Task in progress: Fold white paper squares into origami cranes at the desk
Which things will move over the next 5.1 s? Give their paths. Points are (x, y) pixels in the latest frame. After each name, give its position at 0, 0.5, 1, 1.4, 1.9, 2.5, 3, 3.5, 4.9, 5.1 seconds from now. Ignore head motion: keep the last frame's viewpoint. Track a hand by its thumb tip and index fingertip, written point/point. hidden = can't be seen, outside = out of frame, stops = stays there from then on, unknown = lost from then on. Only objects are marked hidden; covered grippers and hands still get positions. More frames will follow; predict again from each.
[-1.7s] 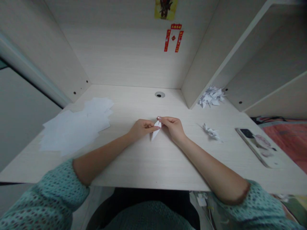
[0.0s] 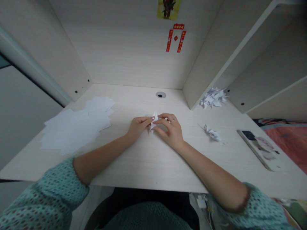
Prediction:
right hand: (154, 128)/(154, 123) (156, 126)/(155, 125) (156, 123)/(155, 125) (156, 127)/(155, 125) (156, 125)/(155, 125) stops

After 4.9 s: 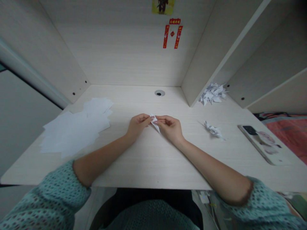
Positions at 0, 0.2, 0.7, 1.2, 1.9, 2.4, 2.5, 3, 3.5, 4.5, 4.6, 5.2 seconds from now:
right hand: (155, 123)/(155, 119) (155, 122)/(155, 119) (157, 119)/(154, 119) (155, 121)/(154, 125) (154, 123)/(154, 126) (161, 120)/(158, 117) (161, 121)/(156, 118) (157, 124)/(152, 122) (155, 125)/(153, 123) (155, 122)/(156, 118) stops

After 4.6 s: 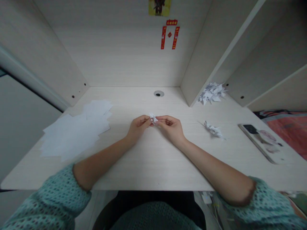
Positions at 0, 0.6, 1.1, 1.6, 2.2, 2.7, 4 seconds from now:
right hand: (155, 123)/(156, 119) (155, 123)/(157, 120) (154, 123)/(154, 123) (154, 124)/(155, 126) (156, 122)/(154, 125) (156, 120)/(155, 126) (154, 125)/(155, 120)

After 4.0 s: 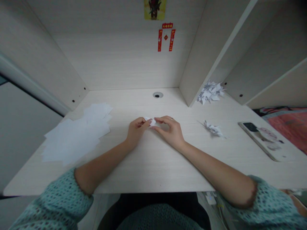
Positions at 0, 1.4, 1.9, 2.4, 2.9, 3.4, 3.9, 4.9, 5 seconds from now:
left hand: (151, 121)/(148, 128) (155, 123)/(152, 126) (154, 124)/(152, 126) (153, 123)/(151, 126) (153, 122)/(148, 121) (155, 124)/(152, 118) (153, 122)/(153, 121) stops
right hand: (153, 127)/(154, 121) (157, 123)/(155, 120) (158, 123)/(156, 121) (156, 123)/(155, 123) (156, 123)/(155, 123) (156, 122)/(155, 123) (160, 121)/(158, 111) (158, 122)/(161, 117) (157, 122)/(161, 118)

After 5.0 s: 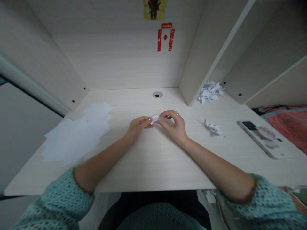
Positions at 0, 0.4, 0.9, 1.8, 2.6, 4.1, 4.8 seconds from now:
left hand: (153, 119)/(154, 121) (155, 122)/(155, 122) (154, 122)/(156, 121) (154, 122)/(155, 121) (156, 127)/(155, 125) (153, 123)/(153, 126) (154, 123)/(152, 127)
right hand: (157, 121)/(161, 118) (156, 123)/(159, 120) (156, 124)/(157, 123) (159, 121)/(156, 121) (158, 119)/(157, 120) (160, 118)/(159, 118) (155, 123)/(156, 123)

